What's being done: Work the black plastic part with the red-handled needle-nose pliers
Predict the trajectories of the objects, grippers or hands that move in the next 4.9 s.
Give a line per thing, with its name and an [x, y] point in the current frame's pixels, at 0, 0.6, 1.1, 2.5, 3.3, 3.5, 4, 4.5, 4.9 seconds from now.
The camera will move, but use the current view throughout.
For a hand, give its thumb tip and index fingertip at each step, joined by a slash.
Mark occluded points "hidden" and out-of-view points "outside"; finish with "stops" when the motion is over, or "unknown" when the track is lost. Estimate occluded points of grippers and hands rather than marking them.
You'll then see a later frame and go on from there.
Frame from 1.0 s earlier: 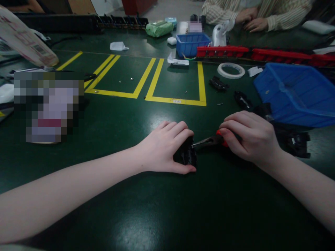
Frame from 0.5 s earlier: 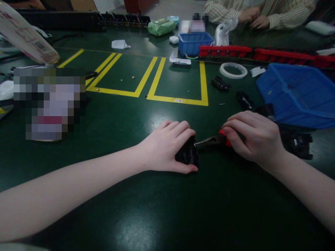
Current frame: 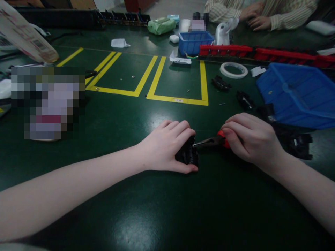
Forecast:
black plastic part: [188, 152] [188, 152] [188, 152] [189, 152] [187, 153] [190, 154] [186, 158] [186, 158] [183, 152]
red-handled needle-nose pliers: [224, 139] [225, 138] [225, 138] [225, 139] [228, 140] [229, 140] [226, 143] [227, 142] [232, 135]
left hand: [197, 171]/[194, 136] [197, 170]/[194, 137] [197, 170]/[194, 136] [199, 171]/[196, 135] [201, 180]/[199, 141] [198, 178]/[201, 138] [201, 186]/[198, 146] [198, 185]/[199, 146] [192, 175]/[194, 138]
right hand: [223, 131]/[223, 135] [223, 130]/[225, 134] [224, 131]/[224, 134] [223, 131]/[225, 133] [230, 133]/[226, 133] [230, 133]/[225, 132] [229, 136]/[224, 135] [229, 134]/[225, 134] [232, 129]/[230, 128]

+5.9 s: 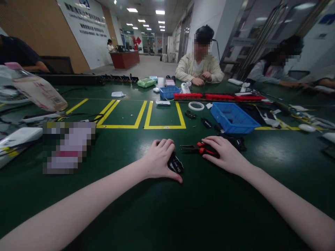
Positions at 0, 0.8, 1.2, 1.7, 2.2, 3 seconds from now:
black plastic part: [175, 163] [174, 162] [172, 162] [172, 157] [174, 152] [174, 147]
red-handled needle-nose pliers: [203, 149] [208, 143] [205, 142] [205, 137] [207, 138] [200, 155]
left hand: [186, 185]/[175, 153] [175, 180]/[179, 150] [175, 173]/[176, 158] [176, 167]/[175, 154] [179, 161]/[177, 150] [180, 152]/[178, 146]
right hand: [204, 155]/[201, 142] [211, 139]/[215, 144] [213, 147]/[210, 143] [211, 137]/[211, 130] [217, 138]/[215, 136] [212, 168]/[208, 144]

